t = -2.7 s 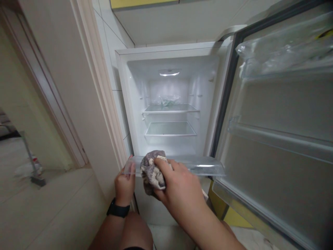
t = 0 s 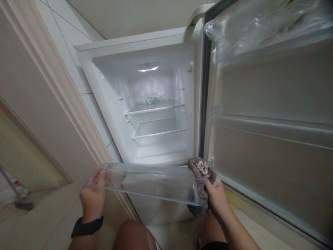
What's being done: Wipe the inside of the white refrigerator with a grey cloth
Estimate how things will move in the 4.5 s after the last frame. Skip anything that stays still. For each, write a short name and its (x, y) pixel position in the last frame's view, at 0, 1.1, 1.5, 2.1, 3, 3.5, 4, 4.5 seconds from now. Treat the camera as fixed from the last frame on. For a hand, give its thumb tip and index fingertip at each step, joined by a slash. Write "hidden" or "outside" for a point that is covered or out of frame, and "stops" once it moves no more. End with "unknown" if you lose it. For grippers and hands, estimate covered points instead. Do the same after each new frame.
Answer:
grey cloth: (200, 185) (191, 218) (192, 220) (189, 215) (186, 203) (185, 198) (183, 186) (183, 196)
clear plastic fridge drawer: (148, 183) (137, 189) (146, 181) (146, 175) (148, 173) (148, 174) (145, 178) (156, 185)
left hand: (105, 172)/(103, 172) (105, 165)/(102, 166) (113, 153)/(112, 154) (129, 152)/(130, 134) (135, 153)/(145, 148) (137, 153)/(146, 148) (139, 157)/(148, 150) (160, 156)/(166, 149)
right hand: (202, 175)/(202, 169) (197, 200)/(192, 196) (196, 202)/(187, 206) (194, 198)/(184, 199) unknown

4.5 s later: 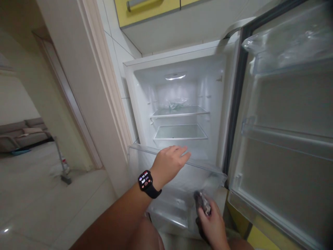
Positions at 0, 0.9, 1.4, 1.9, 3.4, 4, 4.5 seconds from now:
grey cloth: (202, 207) (187, 217) (184, 222) (192, 224) (191, 145) (152, 197) (180, 149)
clear plastic fridge drawer: (176, 187) (166, 186) (162, 185) (155, 180) (167, 182) (176, 176) (163, 188)
left hand: (184, 159)/(190, 154) (117, 222)/(118, 184) (137, 202)/(122, 185) (136, 202)/(118, 182) (159, 217)/(135, 187) (166, 222)/(143, 183) (156, 213)/(134, 188)
right hand: (201, 207)/(203, 197) (189, 206)/(189, 200) (183, 211)/(183, 203) (194, 227)/(190, 215) (188, 144)/(186, 134) (157, 210)/(151, 198) (181, 149)/(176, 139)

